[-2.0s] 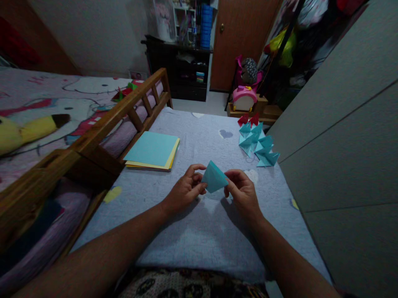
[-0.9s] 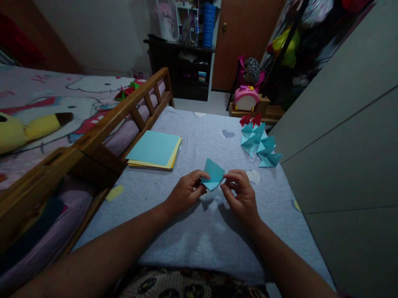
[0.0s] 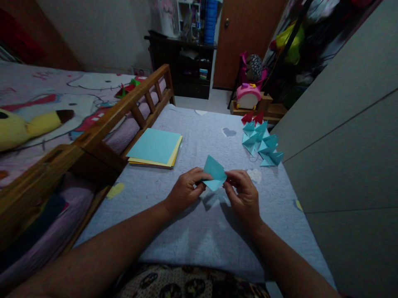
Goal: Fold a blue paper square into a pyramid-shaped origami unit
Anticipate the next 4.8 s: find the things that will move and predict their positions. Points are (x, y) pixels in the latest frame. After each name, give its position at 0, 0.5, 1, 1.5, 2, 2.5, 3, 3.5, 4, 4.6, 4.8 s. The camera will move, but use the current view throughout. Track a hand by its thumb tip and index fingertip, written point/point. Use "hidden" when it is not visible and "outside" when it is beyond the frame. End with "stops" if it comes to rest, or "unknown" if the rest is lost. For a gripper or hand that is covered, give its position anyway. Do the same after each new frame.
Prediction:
folded blue origami paper: (215, 173) (212, 177) (212, 179) (213, 176) (214, 175) (215, 176) (214, 181) (215, 185) (213, 176) (215, 180) (216, 179)
left hand: (205, 183)/(214, 182) (205, 184)/(212, 183) (207, 185)/(208, 180) (208, 186)/(213, 185) (209, 186)/(213, 184) (209, 188)/(214, 190) (212, 192)/(212, 197) (213, 193)/(214, 197) (212, 187)/(209, 191) (215, 192)/(212, 173) (216, 191)/(212, 191)
right hand: (226, 183)/(224, 176) (222, 188)/(219, 177) (220, 189)/(214, 187) (221, 188)/(214, 185) (220, 187)/(216, 185) (219, 188)/(216, 188) (221, 188)/(216, 190) (227, 187)/(222, 188) (219, 189)/(214, 188) (215, 189)/(214, 189) (216, 188)/(216, 188)

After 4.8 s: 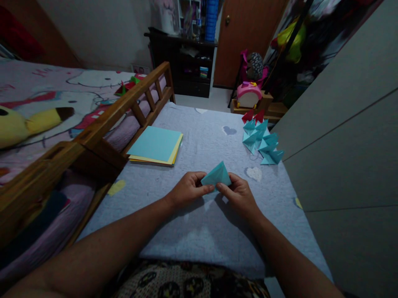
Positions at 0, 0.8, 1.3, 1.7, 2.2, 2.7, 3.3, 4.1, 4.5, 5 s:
folded blue origami paper: (217, 176) (219, 189) (211, 169) (212, 170) (212, 171) (212, 172) (213, 172) (216, 177) stops
left hand: (216, 189)/(213, 189) (217, 196)/(211, 199) (213, 180)/(209, 179) (210, 178)/(208, 182) (211, 179)/(209, 183) (213, 181)/(213, 180) (209, 182)/(207, 165) (207, 182)/(208, 176) (207, 182)/(210, 177) (207, 183)/(211, 178)
right hand: (217, 185)/(217, 186) (225, 177)/(228, 182) (226, 178)/(229, 170) (228, 178)/(230, 171) (228, 180)/(226, 174) (226, 181)/(223, 175) (226, 182)/(223, 175) (226, 184)/(226, 173) stops

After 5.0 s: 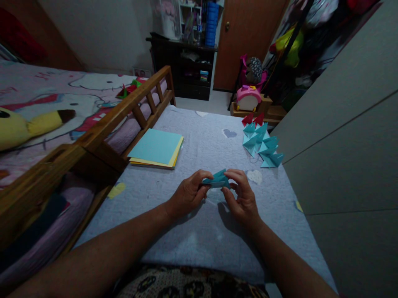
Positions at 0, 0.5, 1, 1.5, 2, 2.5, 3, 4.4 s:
left hand: (208, 187)/(212, 181) (206, 188)/(210, 190) (209, 190)/(218, 191) (207, 184)/(217, 182) (207, 188)/(218, 186) (206, 187)/(217, 187) (206, 188)/(218, 186) (212, 194)/(216, 193)
right hand: (226, 189)/(224, 176) (224, 190)/(224, 181) (225, 190)/(219, 185) (227, 179)/(226, 177) (223, 181)/(222, 181) (224, 182)/(221, 182) (224, 184)/(222, 182) (216, 190)/(220, 191)

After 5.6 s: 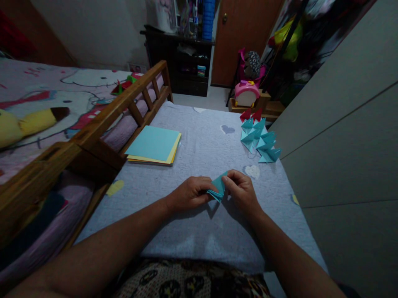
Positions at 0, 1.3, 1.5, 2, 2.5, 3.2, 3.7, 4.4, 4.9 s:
folded blue origami paper: (218, 187) (212, 179) (212, 180) (213, 180) (212, 177) (216, 182) (217, 188) (215, 180) (212, 178)
left hand: (214, 196)/(219, 200) (210, 188)/(211, 192) (210, 189)/(212, 191) (212, 190)/(212, 194) (212, 187)/(211, 179) (216, 193)/(212, 197) (215, 195)/(208, 199) (214, 180)/(209, 185) (204, 175)/(210, 173)
right hand: (222, 178)/(226, 185) (220, 184)/(218, 188) (223, 185)/(221, 187) (217, 185)/(213, 187) (212, 186)/(214, 184) (215, 184)/(219, 190) (231, 172)/(229, 180) (221, 175)/(220, 183) (221, 180)/(219, 174)

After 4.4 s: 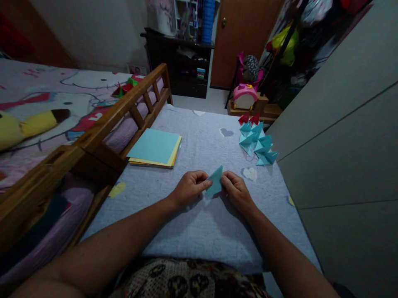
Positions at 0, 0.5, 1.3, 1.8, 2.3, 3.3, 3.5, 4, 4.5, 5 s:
folded blue origami paper: (215, 182) (211, 180) (207, 189) (210, 177) (212, 174) (216, 181) (216, 180) (217, 179) (217, 179) (212, 182)
left hand: (214, 183)/(209, 187) (204, 177)/(209, 176) (201, 189)/(211, 183) (206, 179)/(210, 181) (207, 179)/(212, 179) (212, 194)/(216, 183) (213, 197)/(216, 184) (213, 196)/(215, 184) (213, 195)/(217, 184) (213, 189)/(213, 176)
right hand: (220, 178)/(219, 185) (220, 182)/(218, 177) (217, 186)/(212, 183) (220, 183)/(217, 182) (221, 185)/(219, 179) (218, 183)/(216, 186) (218, 183)/(216, 185) (218, 183)/(217, 185) (219, 183)/(217, 184) (213, 188)/(213, 190)

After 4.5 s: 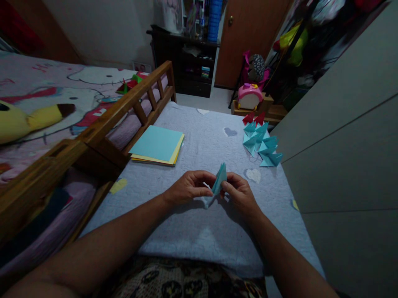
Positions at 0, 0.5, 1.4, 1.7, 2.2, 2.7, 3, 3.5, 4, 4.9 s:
folded blue origami paper: (220, 179) (214, 182) (214, 188) (215, 195) (216, 198) (216, 198) (215, 189) (214, 187) (209, 186) (213, 183)
left hand: (215, 195)/(219, 184) (215, 189)/(216, 176) (216, 191)/(215, 189) (217, 196)/(218, 194) (217, 197)/(217, 197) (216, 199)/(216, 199) (216, 194)/(216, 195) (213, 191)/(217, 190) (212, 188)/(213, 188) (211, 184)/(208, 187)
right hand: (222, 183)/(219, 184) (216, 188)/(215, 190) (216, 188)/(219, 192) (220, 188)/(222, 189) (223, 185)/(224, 192) (227, 184)/(225, 187) (213, 194)/(216, 186) (221, 191)/(222, 180) (225, 189)/(220, 189) (227, 185)/(231, 174)

